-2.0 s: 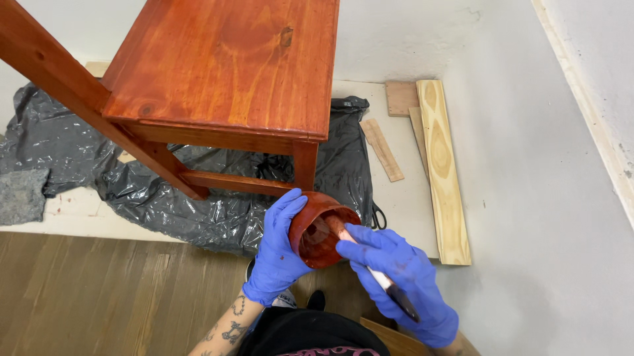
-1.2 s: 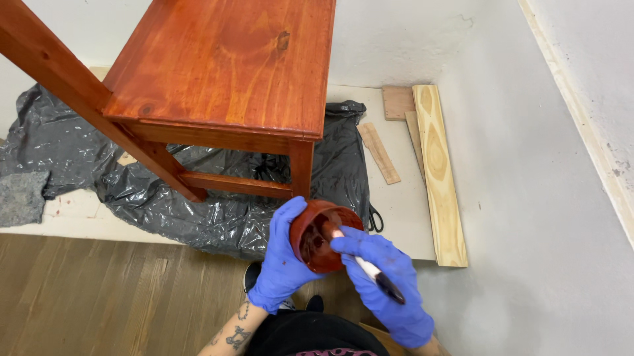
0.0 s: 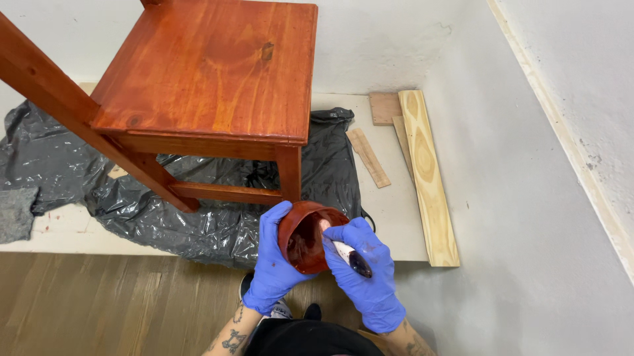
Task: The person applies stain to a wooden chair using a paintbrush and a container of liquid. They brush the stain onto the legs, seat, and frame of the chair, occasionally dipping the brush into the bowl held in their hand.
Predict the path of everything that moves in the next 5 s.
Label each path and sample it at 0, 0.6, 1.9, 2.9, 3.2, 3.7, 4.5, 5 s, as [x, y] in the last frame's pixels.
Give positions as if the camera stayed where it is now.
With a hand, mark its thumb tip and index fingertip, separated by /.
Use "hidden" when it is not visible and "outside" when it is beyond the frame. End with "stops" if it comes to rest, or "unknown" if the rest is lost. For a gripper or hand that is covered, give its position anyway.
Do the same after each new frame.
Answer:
paintbrush with white and black handle: [337, 242] [334, 237] [327, 251] [344, 273] [346, 275] [329, 282] [336, 288] [343, 316]
red-stained plastic container: [311, 236] [314, 234] [309, 238] [300, 237] [297, 239] [299, 246] [297, 264] [296, 260]
left hand: [328, 262]/[287, 206] [332, 258]/[292, 204] [325, 256]/[290, 210] [308, 249]/[262, 209] [297, 244]/[259, 215] [292, 246]/[257, 222] [292, 261]/[260, 233] [291, 263]/[254, 228]
right hand: [324, 238]/[322, 237] [324, 237]/[320, 231] [317, 250]/[314, 251] [325, 267]/[324, 252] [325, 267]/[331, 257] [300, 285]/[317, 263] [314, 283]/[322, 278] [320, 308]/[331, 301]

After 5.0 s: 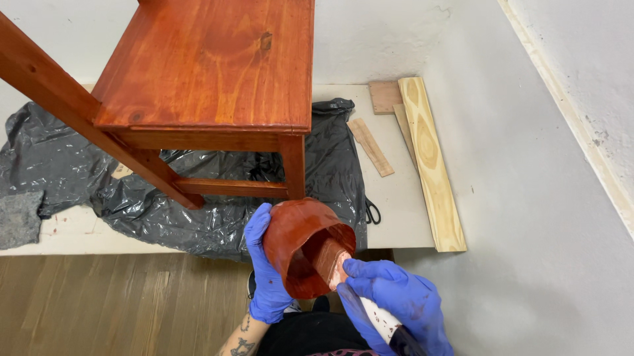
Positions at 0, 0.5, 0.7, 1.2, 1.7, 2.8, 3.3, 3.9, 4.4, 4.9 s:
paintbrush with white and black handle: [361, 295] [349, 268] [352, 263] [354, 264] [321, 274] [272, 282] [313, 222] [360, 192] [375, 186] [382, 181]
red-stained plastic container: [308, 246] [310, 249] [305, 243] [308, 246] [282, 236] [262, 245] [294, 217] [324, 195] [336, 188] [334, 195]
left hand: [303, 249]/[264, 216] [304, 248]/[274, 222] [300, 240]/[270, 214] [294, 238]/[267, 213] [260, 225]/[238, 203] [248, 257]/[239, 201] [281, 235]/[276, 178] [313, 218]/[304, 166] [327, 207]/[316, 157] [305, 206]/[304, 181]
right hand: [337, 288]/[348, 281] [331, 262]/[334, 254] [333, 261]/[339, 251] [335, 254]/[339, 248] [296, 264]/[315, 261] [256, 286]/[262, 272] [296, 216]/[296, 215] [340, 195]/[352, 182] [354, 180]/[356, 181] [363, 179]/[365, 176]

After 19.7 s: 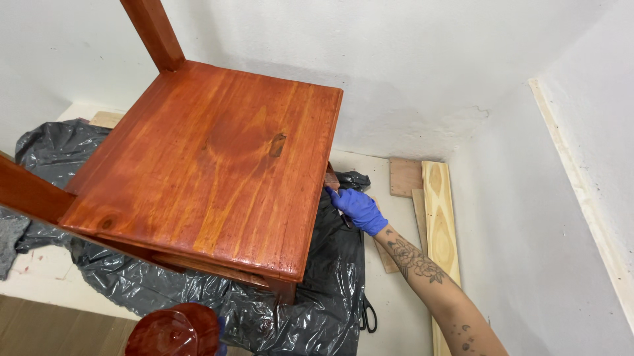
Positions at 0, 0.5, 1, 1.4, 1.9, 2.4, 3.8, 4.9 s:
paintbrush with white and black handle: [342, 194] [334, 218] [376, 274] [318, 316] [345, 336] [290, 334] [271, 336] [265, 336]
red-stained plastic container: hidden hidden [189, 329] [121, 354] outside outside [91, 345] outside
right hand: [337, 203]/[329, 190] [328, 231]/[321, 216] [376, 272]/[372, 260] [323, 309]/[320, 306] outside/[364, 336] [295, 328]/[296, 326] [261, 348]/[259, 338] [246, 351]/[247, 351]

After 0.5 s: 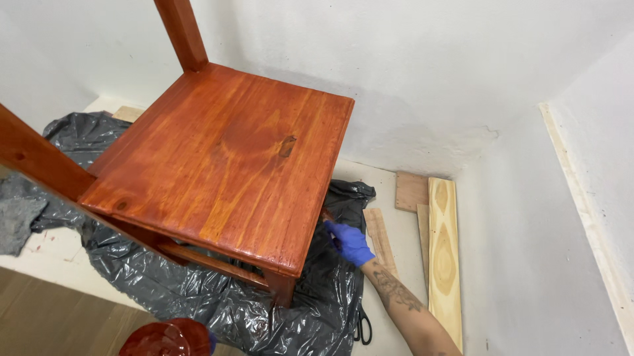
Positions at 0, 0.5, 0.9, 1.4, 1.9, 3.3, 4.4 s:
paintbrush with white and black handle: [337, 226] [374, 284] [313, 320] [338, 340] [283, 337] [264, 338] [258, 336]
red-stained plastic container: hidden [184, 322] [117, 340] outside [56, 354] [89, 328] [80, 351]
right hand: [330, 238]/[324, 222] [374, 281]/[371, 269] [318, 314]/[316, 311] outside/[356, 343] [289, 332]/[290, 330] [254, 348]/[252, 339] [238, 350]/[239, 350]

